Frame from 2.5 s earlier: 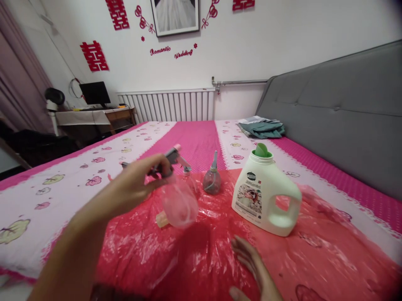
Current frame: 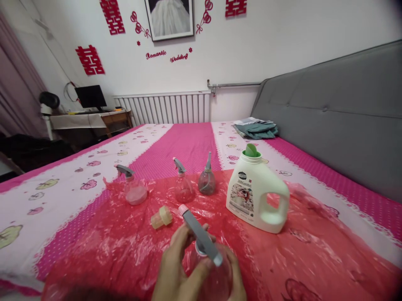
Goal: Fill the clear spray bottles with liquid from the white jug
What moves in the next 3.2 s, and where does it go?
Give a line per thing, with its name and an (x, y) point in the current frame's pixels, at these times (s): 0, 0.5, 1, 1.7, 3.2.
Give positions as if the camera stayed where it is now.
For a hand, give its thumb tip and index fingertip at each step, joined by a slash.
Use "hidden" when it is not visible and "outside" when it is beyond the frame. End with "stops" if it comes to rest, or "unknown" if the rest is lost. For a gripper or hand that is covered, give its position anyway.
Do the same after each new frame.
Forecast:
clear pink spray bottle body: hidden (210, 270) (212, 268) (215, 266) (215, 264)
grey spray head with pink nozzle and tube: (200, 237) (194, 234) (210, 234) (149, 194) (144, 203)
left hand: (209, 254)/(202, 230) (204, 250)/(201, 231) (208, 250)/(207, 227) (169, 198)/(164, 189) (142, 210)/(145, 209)

